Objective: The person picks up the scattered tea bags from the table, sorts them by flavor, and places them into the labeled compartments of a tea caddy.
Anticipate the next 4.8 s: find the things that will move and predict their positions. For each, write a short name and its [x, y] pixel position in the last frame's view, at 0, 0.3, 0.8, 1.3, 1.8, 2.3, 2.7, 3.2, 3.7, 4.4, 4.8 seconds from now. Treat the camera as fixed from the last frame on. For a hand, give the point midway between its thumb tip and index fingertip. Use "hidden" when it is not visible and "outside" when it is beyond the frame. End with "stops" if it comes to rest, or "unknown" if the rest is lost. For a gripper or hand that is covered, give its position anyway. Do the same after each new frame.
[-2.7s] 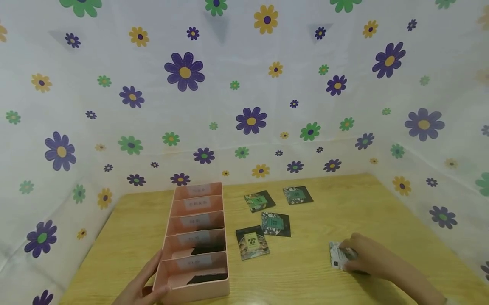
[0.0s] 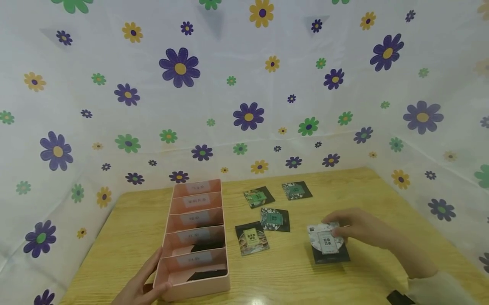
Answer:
white and black tea bag: [328, 243] [295, 237] [249, 239] [213, 243] [193, 277] [202, 272] [202, 272] hidden hidden hidden hidden
right hand: [324, 226] [297, 221] [253, 220] [221, 229] [204, 275] [212, 276] [216, 262] [261, 199] [271, 202] [272, 215] [280, 212]

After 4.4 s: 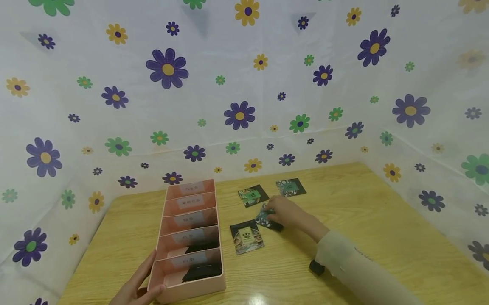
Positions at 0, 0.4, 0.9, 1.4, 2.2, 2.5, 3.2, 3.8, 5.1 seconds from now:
teal and black tea bag: [268, 218] [278, 220] [281, 219] [283, 215] [270, 201] [251, 191] [224, 184] [191, 196] hidden
right hand: [267, 213] [274, 210] [281, 206] [284, 201] [272, 189] [256, 180] [231, 172] [204, 190] [224, 192]

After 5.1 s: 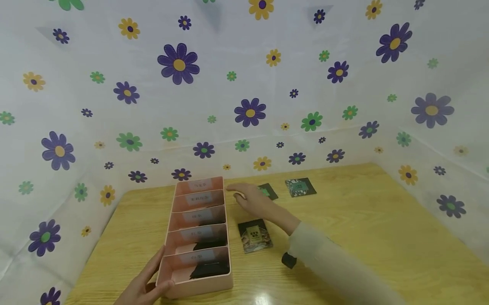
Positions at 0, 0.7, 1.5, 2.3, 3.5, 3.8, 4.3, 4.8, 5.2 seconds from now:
teal and black tea bag: [300, 187] [300, 187] [297, 189] [299, 197] [303, 201] [306, 202] [299, 199] [276, 195] [255, 190]
right hand: [232, 191] [293, 175] [296, 192] [301, 191] [300, 192] [304, 191] [300, 186] [280, 180] [261, 175]

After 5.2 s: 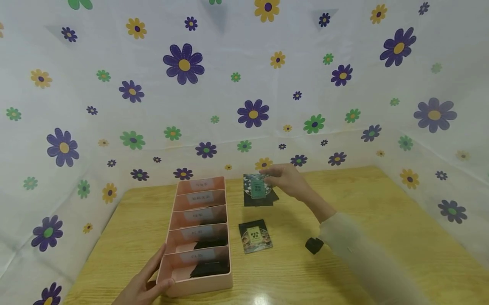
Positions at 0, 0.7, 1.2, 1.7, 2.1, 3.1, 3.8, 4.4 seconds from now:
teal and black tea bag: [258, 190] [209, 188] hidden hidden hidden hidden hidden hidden
green and black tea bag: [263, 195] [263, 195] [263, 195] [263, 195] [263, 195] [264, 193] [271, 196] [277, 201]
right hand: [263, 176] [218, 180] [218, 204] [222, 196] [254, 181] [266, 193] [271, 184] [273, 197]

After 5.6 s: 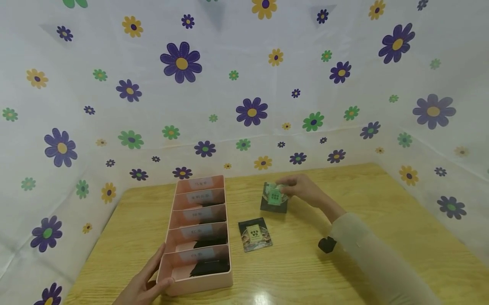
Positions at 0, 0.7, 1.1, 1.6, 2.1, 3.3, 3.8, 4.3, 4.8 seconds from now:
green and black tea bag: [274, 197] [251, 182] [231, 169] [208, 172] [208, 184] hidden hidden hidden hidden
yellow and black tea bag: [255, 234] [255, 234] [255, 234] [255, 234] [255, 234] [255, 234] [251, 235] [261, 224] [272, 210]
right hand: [278, 185] [259, 171] [240, 160] [220, 164] [220, 186] [243, 203] [251, 238] [262, 226] [274, 211]

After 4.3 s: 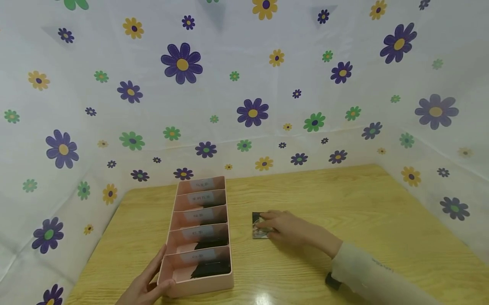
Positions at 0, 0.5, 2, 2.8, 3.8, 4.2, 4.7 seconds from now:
yellow and black tea bag: [262, 225] [274, 211] [283, 208] [284, 211] [258, 185] [237, 180] [217, 162]
right hand: [263, 227] [275, 212] [284, 198] [285, 203] [263, 174] [244, 170] [227, 156]

